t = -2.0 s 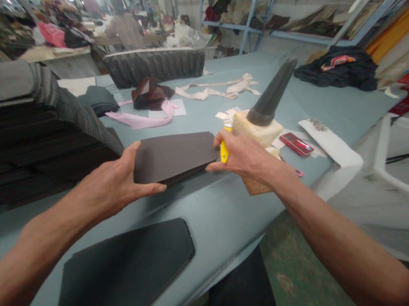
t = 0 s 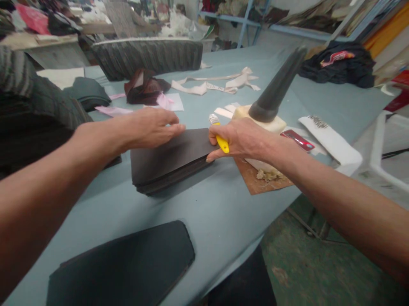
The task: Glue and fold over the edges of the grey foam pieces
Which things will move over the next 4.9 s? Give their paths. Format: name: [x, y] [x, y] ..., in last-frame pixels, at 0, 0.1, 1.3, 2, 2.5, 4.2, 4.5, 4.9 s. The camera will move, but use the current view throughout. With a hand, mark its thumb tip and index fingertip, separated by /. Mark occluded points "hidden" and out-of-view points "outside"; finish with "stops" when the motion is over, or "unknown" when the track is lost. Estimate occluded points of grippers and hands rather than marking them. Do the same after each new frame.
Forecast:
yellow-handled glue brush: [220, 139] [220, 140] [221, 141] [237, 143] [280, 142] [376, 152] [325, 136] [297, 136]
grey foam piece: [173, 156] [171, 155] [173, 160] [174, 146] stops
stack of grey foam pieces: [173, 167] [172, 167] [174, 172] [185, 168] stops
right hand: [207, 159]/[213, 144] [207, 160]/[213, 144] [206, 161]/[214, 147] [220, 156]/[227, 146] [277, 125]/[239, 142] [340, 145]/[327, 156] [305, 136]/[298, 147] [281, 139]/[297, 153]

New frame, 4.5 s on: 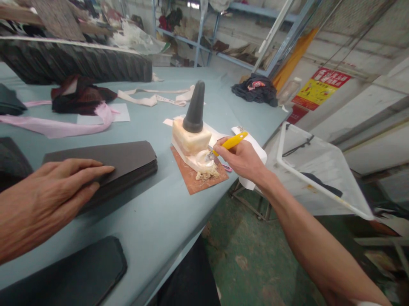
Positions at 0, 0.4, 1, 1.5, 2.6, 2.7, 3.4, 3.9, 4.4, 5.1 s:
yellow-handled glue brush: [227, 145] [216, 145] [233, 147] [239, 154] [235, 160] [237, 160] [235, 163] [237, 160] [244, 153] [175, 165]
left hand: [95, 187]/[115, 170] [94, 185]/[113, 169] [95, 185]/[113, 170] [92, 185]/[110, 170] [90, 183]/[112, 170] [88, 181]/[111, 169] [87, 174]/[110, 166] [91, 167]/[111, 163] [90, 170]/[110, 163] [91, 163]/[113, 166]
right hand: [214, 146]/[215, 153] [205, 148]/[218, 158] [219, 142]/[221, 152] [227, 152]/[226, 156] [231, 155]/[233, 157] [232, 153]/[234, 157] [234, 149]/[238, 161] [232, 152]/[235, 158] [234, 149]/[237, 153] [163, 157]/[168, 162]

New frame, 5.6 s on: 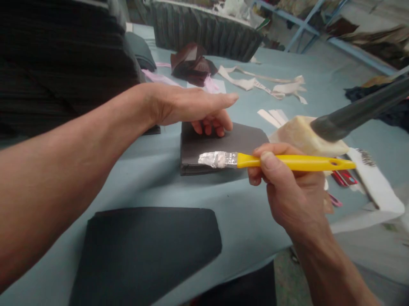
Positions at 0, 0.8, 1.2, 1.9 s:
yellow-handled glue brush: [275, 162] [246, 146] [241, 145] [253, 144]
left hand: [233, 95]/[204, 148] [234, 102]/[229, 132] [235, 101]/[231, 133] [235, 102]/[228, 129]
right hand: [259, 150]/[252, 157] [234, 142]/[233, 143] [224, 143]/[224, 143] [230, 139]/[232, 143]

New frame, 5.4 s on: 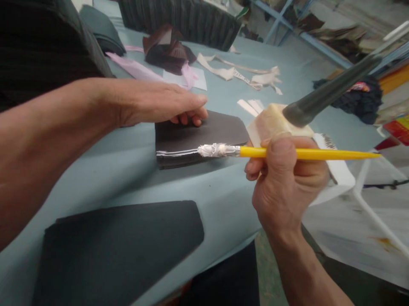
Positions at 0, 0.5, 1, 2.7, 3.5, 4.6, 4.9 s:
yellow-handled glue brush: [284, 154] [232, 147] [236, 146] [344, 125] [202, 57] [211, 76] [230, 81]
left hand: [206, 98]/[202, 119] [197, 115]/[205, 123] [198, 113]/[205, 121] unknown
right hand: [268, 131]/[265, 150] [198, 119]/[205, 150] [201, 124]/[210, 150] [321, 99]/[312, 125] [178, 26]/[186, 70] [192, 57]/[199, 87] [214, 64]/[214, 93]

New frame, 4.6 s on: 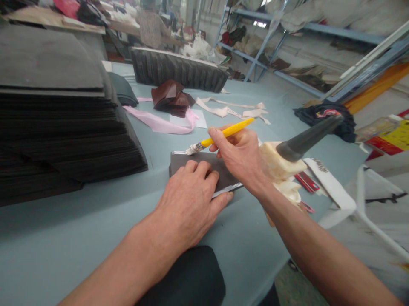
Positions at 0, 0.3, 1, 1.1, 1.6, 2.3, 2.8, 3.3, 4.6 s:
yellow-handled glue brush: [220, 136] [234, 137] [265, 143] [269, 144] [304, 147] [361, 209] [390, 253] [398, 269] outside
grey foam piece: [206, 165] [206, 165] [206, 165] [206, 165] [206, 165] [206, 165] [203, 161] [202, 162] [199, 157]
left hand: [230, 192]/[215, 185] [225, 194]/[216, 186] [220, 195]/[214, 191] [220, 195]/[213, 192] [226, 196]/[214, 174] [229, 196]/[212, 172] [230, 189]/[210, 170] [226, 189]/[203, 166] [204, 175]/[204, 172]
right hand: [206, 126]/[209, 142] [221, 128]/[222, 144] [257, 135]/[252, 150] [261, 136]/[256, 152] [292, 137]/[283, 148] [362, 195]/[334, 200] [393, 244]/[359, 238] [404, 264]/[373, 252] outside/[392, 284]

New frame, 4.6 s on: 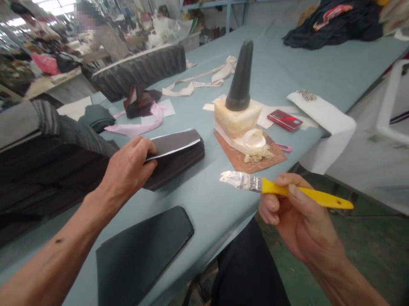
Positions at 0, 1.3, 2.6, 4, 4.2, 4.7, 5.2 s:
yellow-handled glue brush: [286, 190] hidden [188, 99] [166, 113] [176, 111] [169, 106] [175, 111]
grey foam piece: [163, 145] [115, 265] [162, 157] stops
left hand: [151, 159]/[153, 156] outside [140, 171]/[150, 171] [147, 171]/[157, 173] stops
right hand: [288, 187]/[276, 189] outside [166, 93]/[177, 109] [147, 111]/[164, 124] [160, 110]/[173, 123] [148, 107]/[163, 117] [159, 112]/[173, 124]

